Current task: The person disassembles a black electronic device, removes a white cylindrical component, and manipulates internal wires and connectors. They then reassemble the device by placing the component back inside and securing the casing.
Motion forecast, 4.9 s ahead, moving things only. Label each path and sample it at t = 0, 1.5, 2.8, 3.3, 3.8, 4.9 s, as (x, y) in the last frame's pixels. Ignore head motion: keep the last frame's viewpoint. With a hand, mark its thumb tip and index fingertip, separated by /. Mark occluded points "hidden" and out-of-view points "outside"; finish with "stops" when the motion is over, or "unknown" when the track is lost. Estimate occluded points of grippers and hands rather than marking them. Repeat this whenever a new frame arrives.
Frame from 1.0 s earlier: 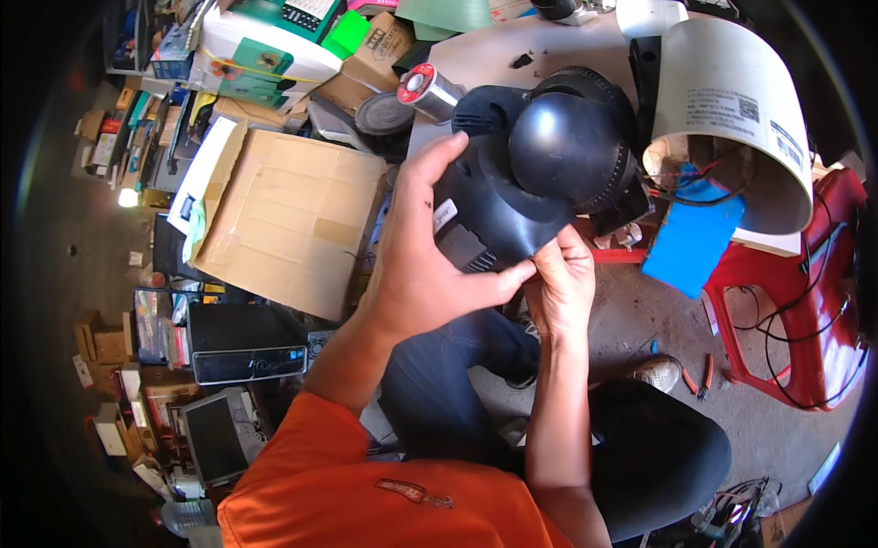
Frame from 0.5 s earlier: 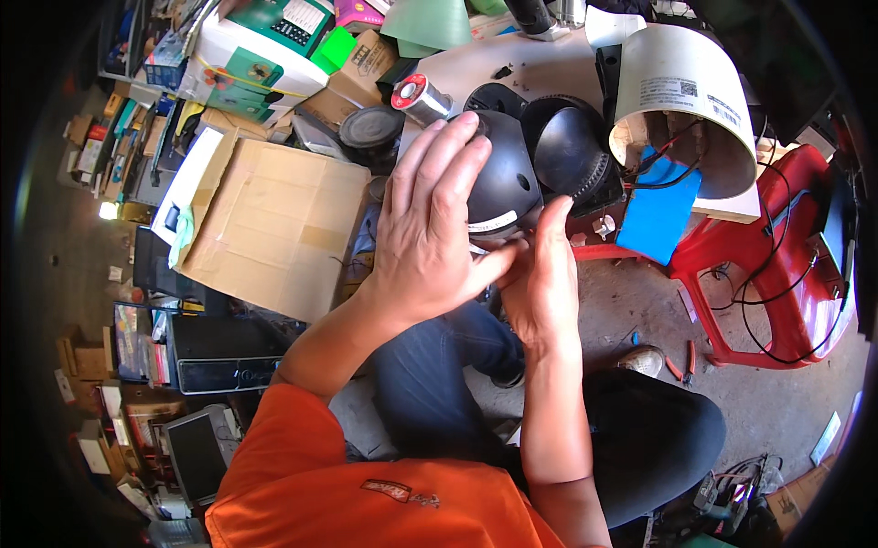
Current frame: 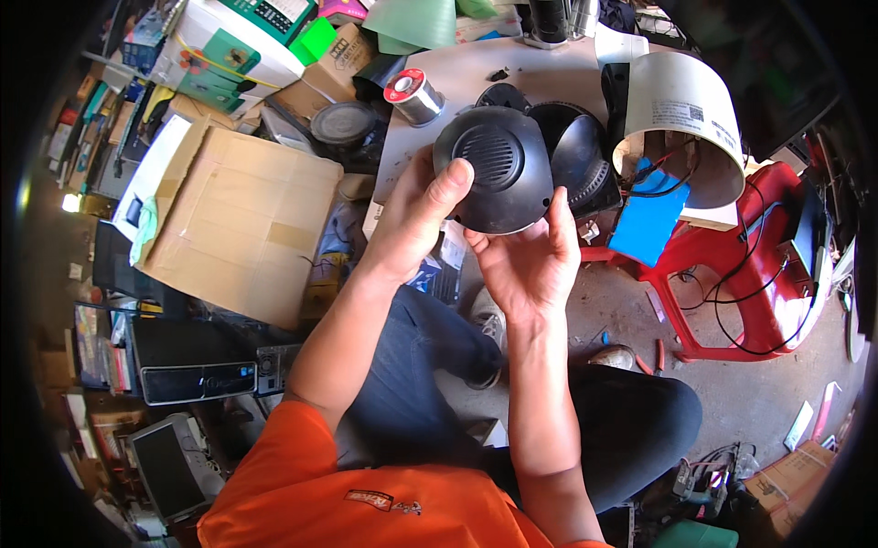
black dome camera housing: (494, 167) (537, 180) (540, 173) stops
small black plastic piece: (497, 75) (497, 75) (513, 75) (495, 60) (468, 92) (468, 92)
left hand: (463, 159)/(470, 143) (579, 249)/(498, 151) (577, 229)/(508, 147) stops
right hand: (570, 188)/(517, 162) (659, 146)/(651, 195) (534, 77)/(529, 64) (514, 63)/(513, 55) (536, 58)/(540, 59) (536, 84)/(536, 77)

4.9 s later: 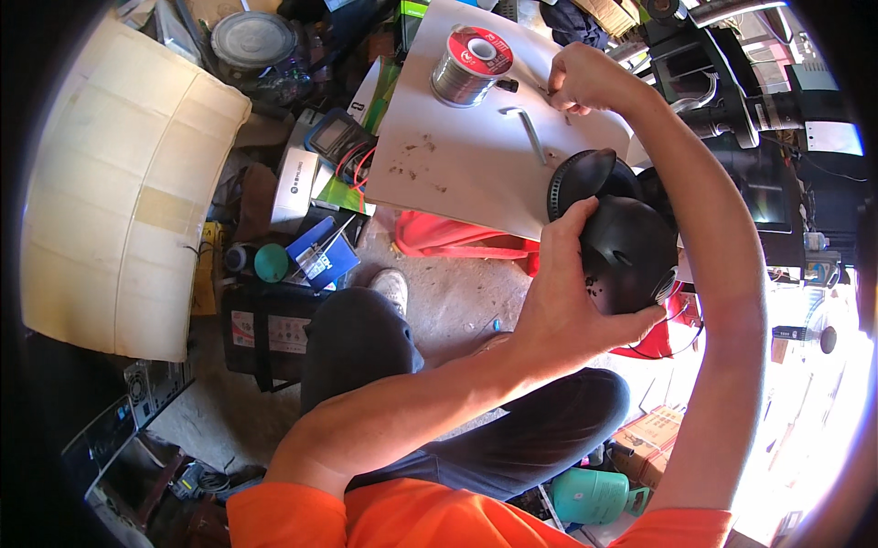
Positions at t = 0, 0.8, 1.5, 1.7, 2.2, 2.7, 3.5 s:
small screw: hidden hidden hidden hidden (637, 256) (620, 246) hidden
right hand: (563, 107)/(561, 97) (565, 98)/(566, 94) (570, 106)/(571, 99) (603, 105)/(604, 91) (655, 257)/(650, 240) (644, 253)/(631, 234) (550, 97)/(556, 90)

